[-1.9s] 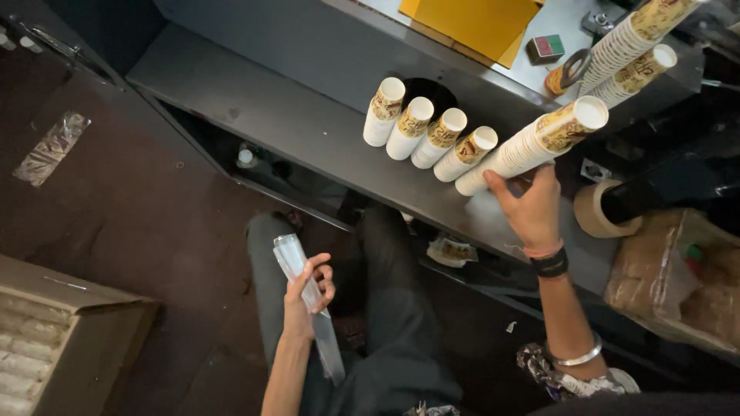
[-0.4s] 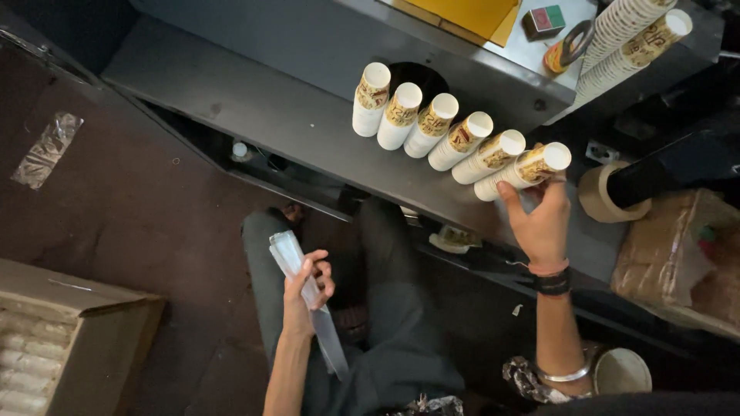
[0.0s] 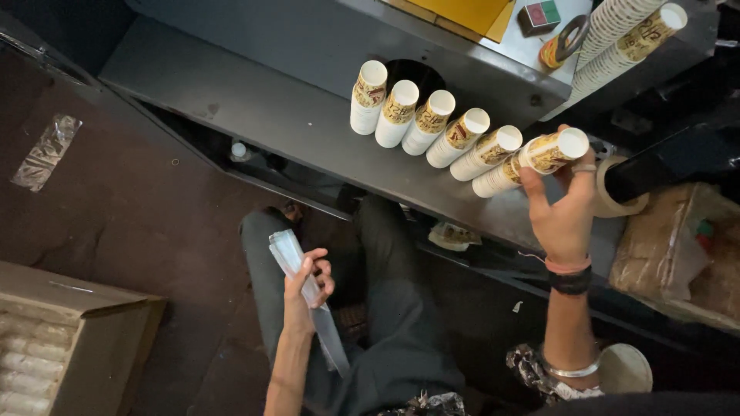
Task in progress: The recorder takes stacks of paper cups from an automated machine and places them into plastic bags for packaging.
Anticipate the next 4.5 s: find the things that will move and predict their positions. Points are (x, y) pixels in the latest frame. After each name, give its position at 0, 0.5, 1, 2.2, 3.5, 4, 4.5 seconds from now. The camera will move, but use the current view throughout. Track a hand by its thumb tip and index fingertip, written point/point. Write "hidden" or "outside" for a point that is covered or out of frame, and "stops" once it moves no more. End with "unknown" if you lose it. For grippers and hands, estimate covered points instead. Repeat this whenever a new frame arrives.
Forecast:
bundle of clear plastic bags: (309, 294) (310, 292) (309, 294) (308, 297) (309, 252) (292, 285) (301, 321)
short paper cup stack: (486, 154) (486, 154) (486, 154) (390, 143) (420, 140) stops
short paper cup stack: (504, 176) (504, 176) (510, 168) (376, 128) stops
small paper cup stack: (555, 150) (550, 176) (565, 161) stops
left hand: (306, 259)/(323, 253) (307, 258)/(324, 252) (305, 259)/(322, 253) (308, 262)/(323, 255) (314, 236)/(325, 227) (309, 275)/(318, 227) (292, 281)/(301, 274)
right hand: (522, 170)/(561, 131) (537, 180)/(578, 150) (517, 178)/(550, 131) (382, 169)/(405, 146) unknown

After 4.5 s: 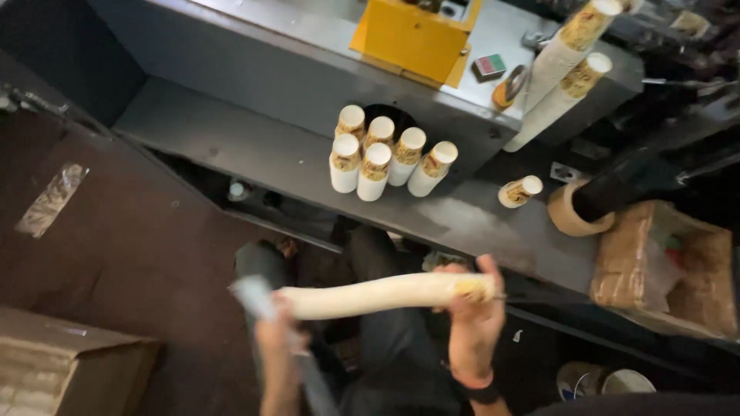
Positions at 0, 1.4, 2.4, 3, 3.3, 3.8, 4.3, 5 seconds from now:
bundle of clear plastic bags: (289, 341) (320, 316) stops
paper cup stack: (387, 295) (504, 157) (537, 145) (461, 184) stops
short paper cup stack: hidden hidden hidden (504, 195) (498, 187) (484, 198) (484, 198) (444, 215)
left hand: (281, 301)/(291, 296) (322, 277)/(331, 275) stops
right hand: (451, 301)/(474, 258) (457, 188)/(481, 170) (481, 172)/(506, 153) (486, 209)/(509, 193) (480, 201)/(507, 179) (522, 187)/(565, 160) (514, 203)/(555, 184) (430, 236)/(459, 213)

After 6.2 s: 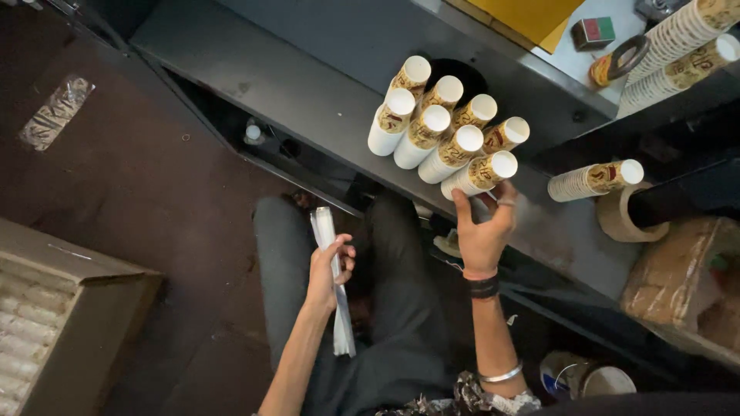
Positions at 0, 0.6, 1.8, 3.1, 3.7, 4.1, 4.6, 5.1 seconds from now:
tall paper cup stack: (671, 79) (671, 79) (674, 170) (690, 184) (569, 213) (592, 208) (632, 211) (666, 210)
right hand: (455, 192)/(493, 174) (594, 194)/(674, 198) (598, 199)/(639, 173) (589, 207)/(645, 176) (525, 225)/(556, 203) (546, 221)/(591, 189) (576, 221)/(635, 192) (608, 217)/(671, 201)

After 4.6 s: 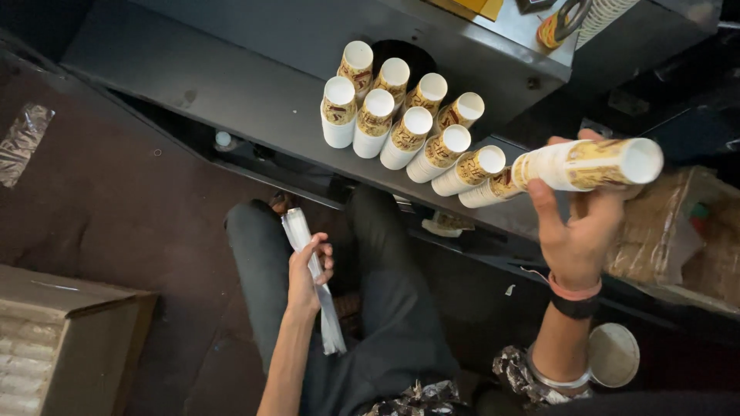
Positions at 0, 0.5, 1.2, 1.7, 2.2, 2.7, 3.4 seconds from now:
tall paper cup stack: (584, 165) (623, 158) (564, 140) stops
short paper cup stack: (488, 191) (488, 191) (488, 191) (547, 174) (529, 198) (560, 196) (497, 187)
right hand: (532, 184)/(586, 145) (568, 174)/(627, 149) (554, 180)/(611, 146) (552, 186)/(576, 167) (505, 208)/(542, 202) (536, 203)/(571, 184) (466, 204)/(494, 193)

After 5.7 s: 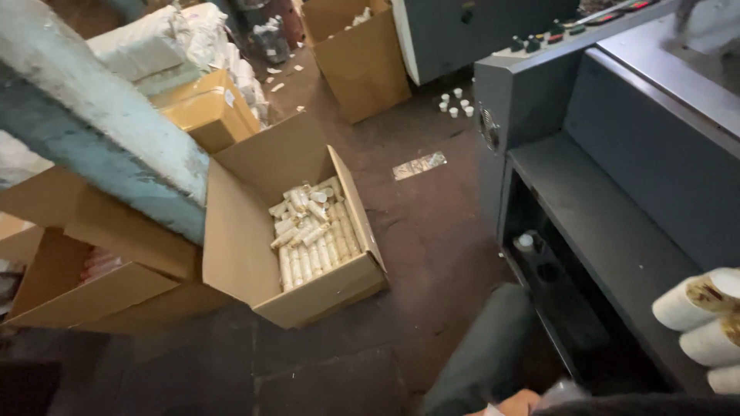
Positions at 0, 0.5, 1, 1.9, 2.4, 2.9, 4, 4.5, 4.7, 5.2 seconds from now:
bundle of clear plastic bags: hidden hidden outside outside outside (366, 359) outside outside outside outside
short paper cup stack: hidden hidden outside outside outside (358, 282) hidden hidden hidden hidden
clear plastic bag: hidden hidden outside outside outside (358, 282) hidden hidden hidden hidden

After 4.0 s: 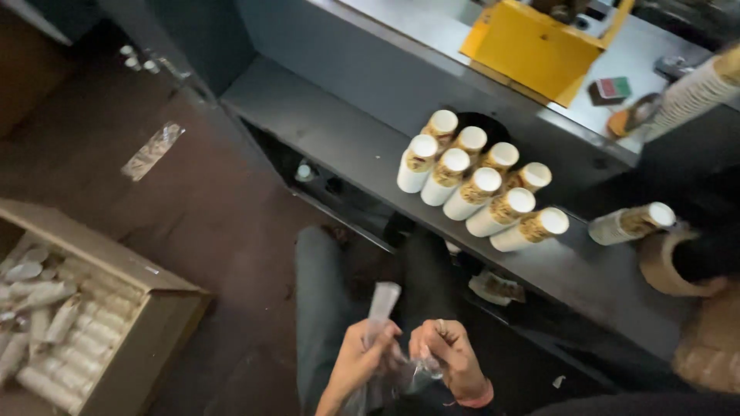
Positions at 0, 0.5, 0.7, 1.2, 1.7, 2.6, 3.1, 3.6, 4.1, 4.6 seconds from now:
bundle of clear plastic bags: (372, 341) (370, 343) (363, 335) (368, 328) (386, 332) (379, 335) (377, 333) (371, 342) (423, 396) (483, 267)
clear plastic bag: (414, 370) (375, 360) (389, 363) (381, 361) (377, 370) (409, 332) (402, 337) (396, 372) (401, 409) (572, 260)
left hand: (394, 332)/(399, 340) (398, 323)/(401, 323) (387, 318)/(393, 314) (395, 312)/(397, 313) (409, 322)/(413, 335) (398, 324)/(403, 324) (394, 320)/(406, 323) (390, 342)/(395, 350) (411, 409)/(410, 397) (517, 248)/(520, 241)
right hand: (426, 331)/(428, 354) (407, 322)/(404, 305) (424, 315)/(415, 301) (419, 315)/(417, 295) (413, 312)/(402, 309) (434, 311)/(430, 307) (424, 315)/(411, 309) (436, 322)/(428, 344) (422, 414)/(411, 398) (571, 237)/(579, 215)

